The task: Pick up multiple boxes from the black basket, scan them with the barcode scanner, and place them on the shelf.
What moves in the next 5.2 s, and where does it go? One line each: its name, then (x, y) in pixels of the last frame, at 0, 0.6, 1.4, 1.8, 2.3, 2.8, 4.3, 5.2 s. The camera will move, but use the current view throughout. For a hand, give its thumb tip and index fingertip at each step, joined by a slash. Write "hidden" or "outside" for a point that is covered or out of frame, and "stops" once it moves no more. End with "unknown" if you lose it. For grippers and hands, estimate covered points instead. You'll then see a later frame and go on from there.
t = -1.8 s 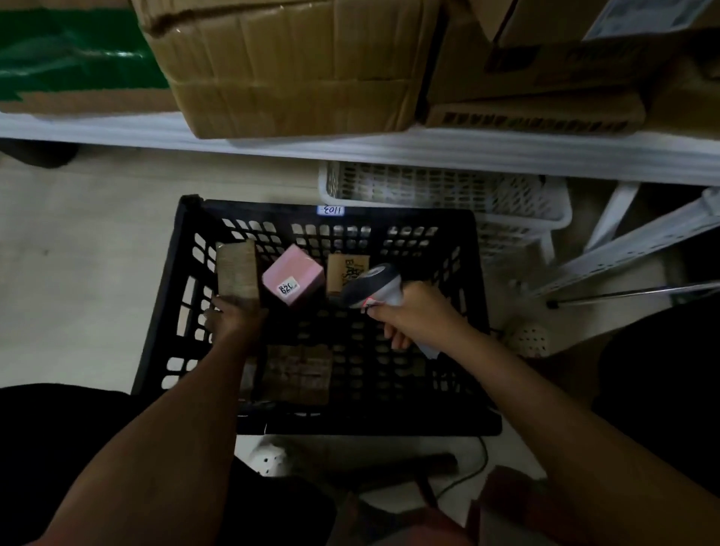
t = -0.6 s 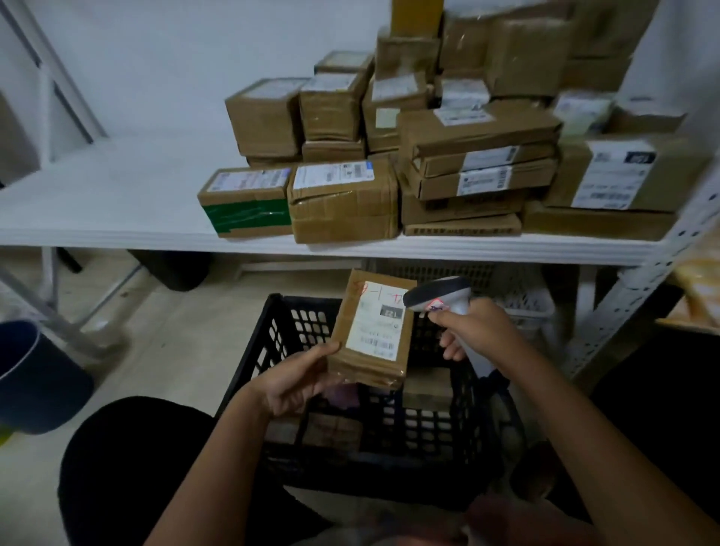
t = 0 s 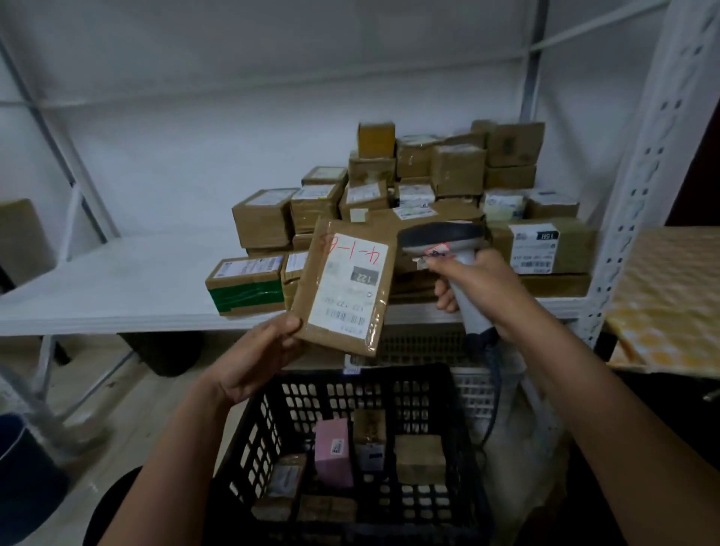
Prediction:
gray and black barcode scanner: (450, 248) (433, 202) (426, 207) (431, 232) (430, 255) (420, 273) (393, 406) (400, 386)
brown box with red handwriting on label: (344, 286) (344, 216) (337, 213) (282, 254) (313, 244) (326, 238) hidden (323, 242)
pink box: (333, 451) (333, 451) (333, 451) (333, 451) (333, 451) (333, 451) (331, 438) (325, 415)
left hand: (301, 321)/(318, 313) (329, 255)/(327, 250) (320, 251)/(320, 250) (285, 255)/(251, 254) (303, 271)/(267, 241) (304, 255)/(274, 223) (350, 437)/(329, 417) (319, 395)/(301, 396)
right hand: (428, 258)/(430, 275) (409, 216)/(415, 231) (404, 223)/(409, 240) (410, 243)/(414, 258) (410, 267)/(414, 282) (402, 284)/(408, 299) (385, 415)/(396, 436) (390, 397)/(397, 415)

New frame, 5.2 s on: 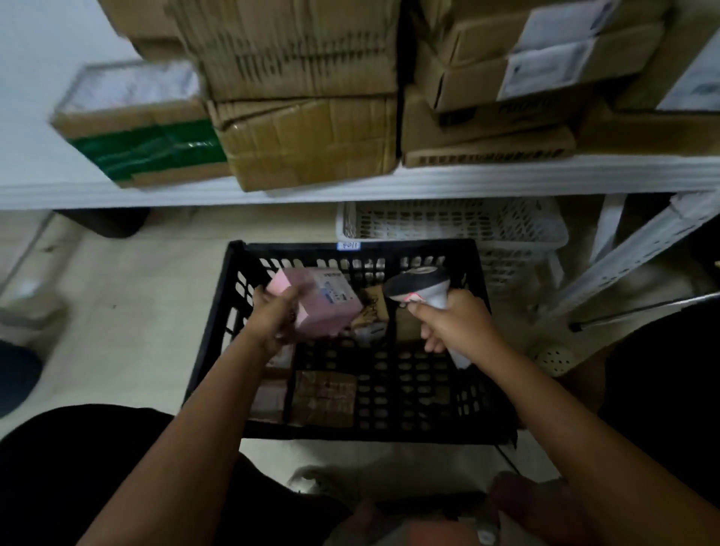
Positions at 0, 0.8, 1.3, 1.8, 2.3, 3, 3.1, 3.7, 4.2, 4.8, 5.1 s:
gray and black barcode scanner: (424, 289) (504, 261) (517, 233) (513, 245) (517, 249) (506, 239) (494, 224) (376, 201) (360, 224) (356, 244) (389, 293)
pink box: (316, 301) (408, 312) (362, 298) (350, 286) (347, 276) (341, 273) (330, 281) (2, 124) (95, 42) (112, 37) (112, 37)
left hand: (308, 290)/(284, 288) (357, 294)/(360, 282) (307, 246)/(313, 248) (304, 220)/(307, 227) (302, 220)/(309, 226) (295, 227)/(300, 230) (273, 241)/(286, 244) outside (72, 82)/(40, 68) (97, 119)/(32, 102) (207, 269)/(197, 245)
right hand: (409, 304)/(418, 326) (480, 282)/(481, 294) (489, 264)/(479, 267) (505, 296)/(489, 295) (503, 297)/(502, 306) (491, 288)/(486, 293) (476, 273)/(467, 275) (354, 245)/(367, 253) (345, 256)/(352, 266) (344, 272)/(352, 280) (380, 315)/(389, 324)

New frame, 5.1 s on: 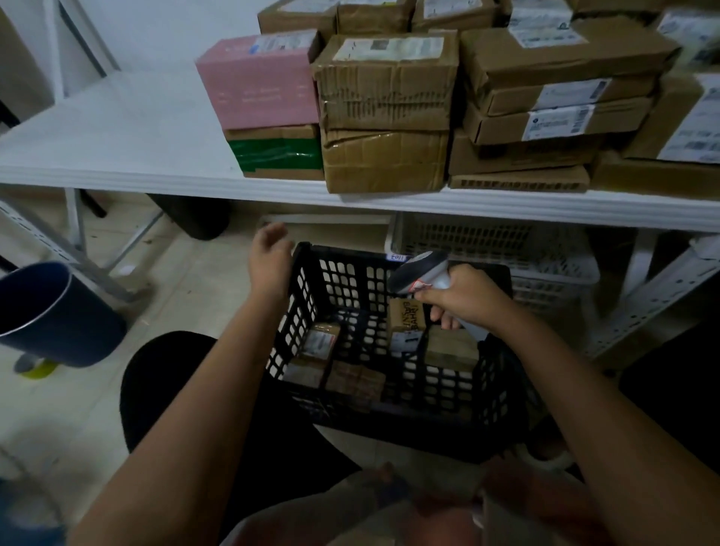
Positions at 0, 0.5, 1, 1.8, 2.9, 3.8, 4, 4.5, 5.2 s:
gray and black barcode scanner: (426, 277) (472, 306) (486, 315) (501, 284) (612, 211) (590, 235) (594, 234) (607, 228) (619, 175)
narrow brown box with black lettering and 070 label: (406, 325) (406, 325) (408, 321) (434, 292) (457, 271) (462, 265) (463, 262) (454, 254) outside
left hand: (291, 245)/(286, 228) (393, 317)/(390, 304) (418, 328)/(403, 290) (405, 283)/(410, 291) (446, 287)/(435, 292) (465, 298)/(430, 285) (465, 296)/(429, 282) (454, 287)/(415, 268) outside
right hand: (417, 292)/(423, 303) (461, 315)/(474, 331) (474, 322)/(484, 340) (484, 290)/(493, 309) (571, 222)/(565, 235) (550, 246)/(550, 270) (553, 243)/(552, 269) (568, 233)/(559, 253) (583, 183)/(574, 210)

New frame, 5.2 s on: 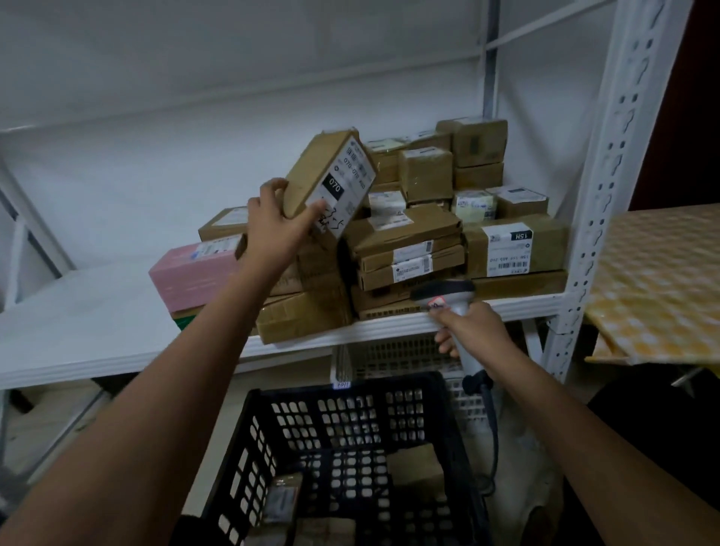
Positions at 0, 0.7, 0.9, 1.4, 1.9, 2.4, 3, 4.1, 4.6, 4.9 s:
gray and black barcode scanner: (450, 299) (434, 308) (430, 313) (401, 372) (388, 431) (392, 439) (404, 422) (457, 349) (447, 317) (446, 328)
brown box labeled 4-3-11: (325, 533) (325, 533) (325, 533) (325, 533) (325, 533) (325, 533) (344, 468) (387, 385) (385, 374) (385, 374)
left hand: (326, 202)/(288, 184) (326, 196)/(309, 172) (323, 198)/(306, 165) (319, 311)/(332, 294) (340, 477)/(343, 470) outside/(327, 500) (359, 491)/(329, 453) (383, 410)/(363, 379) (388, 391)/(368, 371) (388, 390)/(369, 373)
right hand: (431, 308)/(434, 326) (420, 318)/(422, 331) (417, 323)/(418, 334) (389, 386)/(397, 404) (382, 445)/(398, 468) (382, 448)/(399, 474) (393, 433)/(399, 447) (439, 359)/(440, 368) (430, 330)/(437, 350) (429, 345)/(437, 362)

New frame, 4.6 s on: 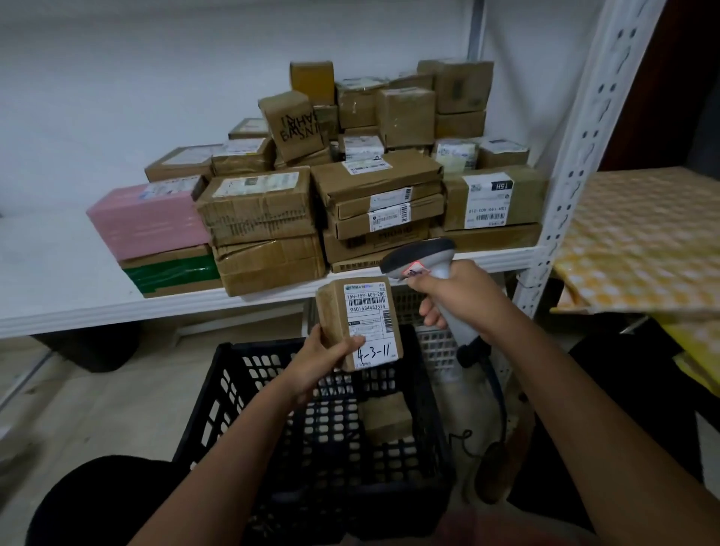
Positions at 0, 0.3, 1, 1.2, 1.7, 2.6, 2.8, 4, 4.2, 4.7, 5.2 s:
gray and black barcode scanner: (426, 263) (424, 275) (425, 283) (425, 277) (404, 152) (329, 121) (325, 128) (317, 400) (317, 408) (320, 398) (377, 328)
brown box labeled 4-3-11: (360, 323) (360, 324) (364, 325) (362, 324) (275, 225) (217, 103) (225, 106) hidden hidden hidden hidden
small brown box with white tape and 032 label: (238, 485) (238, 485) (238, 485) (238, 485) (238, 485) (238, 485) (238, 485) (238, 485) (238, 485) (255, 483) (309, 368)
left hand: (362, 341)/(341, 323) (362, 341)/(342, 325) (366, 340)/(343, 321) (361, 338)/(345, 323) (260, 249)/(269, 241) (201, 76)/(212, 107) (206, 84)/(221, 111) (261, 457)/(249, 457) (263, 474)/(253, 479) (280, 473)/(252, 444) (278, 363)/(299, 378)
right hand: (408, 278)/(414, 297) (407, 292)/(414, 309) (407, 300)/(413, 317) (408, 292)/(410, 307) (379, 169)/(384, 194) (317, 138)/(327, 155) (313, 147)/(324, 160) (312, 414)/(330, 428) (310, 422)/(326, 432) (313, 413)/(327, 427) (358, 336)/(367, 354)

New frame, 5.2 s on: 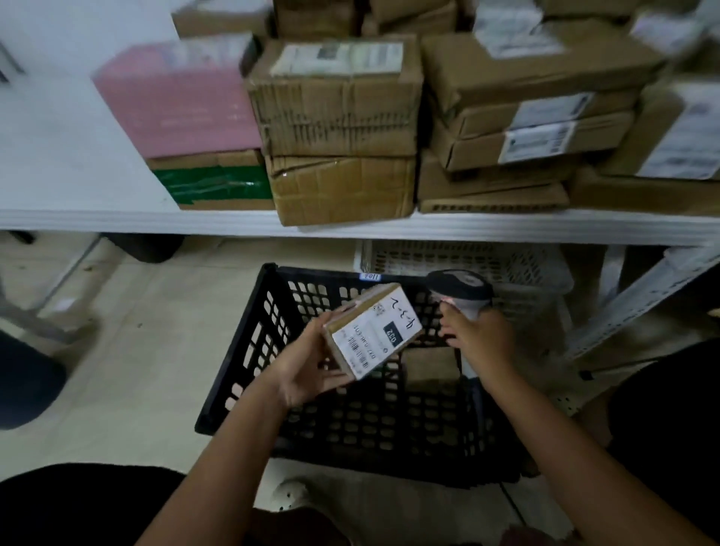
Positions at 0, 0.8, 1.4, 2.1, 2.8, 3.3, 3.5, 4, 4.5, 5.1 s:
gray and black barcode scanner: (462, 294) (569, 301) (545, 272) (529, 296) (521, 294) (587, 265) (641, 256) (670, 232) (606, 241) (435, 336)
small brown box with white tape and 032 label: (372, 330) (478, 332) (439, 326) (388, 297) (388, 289) (400, 289) (427, 247) outside (526, 35) (526, 35)
left hand: (333, 313)/(353, 330) (483, 342)/(445, 314) (434, 330)/(431, 322) (391, 307)/(393, 313) (389, 300)/(392, 306) (417, 306)/(401, 293) (479, 292)/(417, 216) (584, 61)/outside (565, 54)/outside (332, 356)/(328, 353)
right hand: (438, 301)/(441, 322) (532, 306)/(525, 319) (515, 291)/(510, 304) (511, 324)/(512, 332) (506, 325)/(509, 337) (562, 285)/(558, 305) (611, 270)/(601, 294) (638, 251)/(632, 280) (582, 260)/(579, 277) (425, 348)/(439, 369)

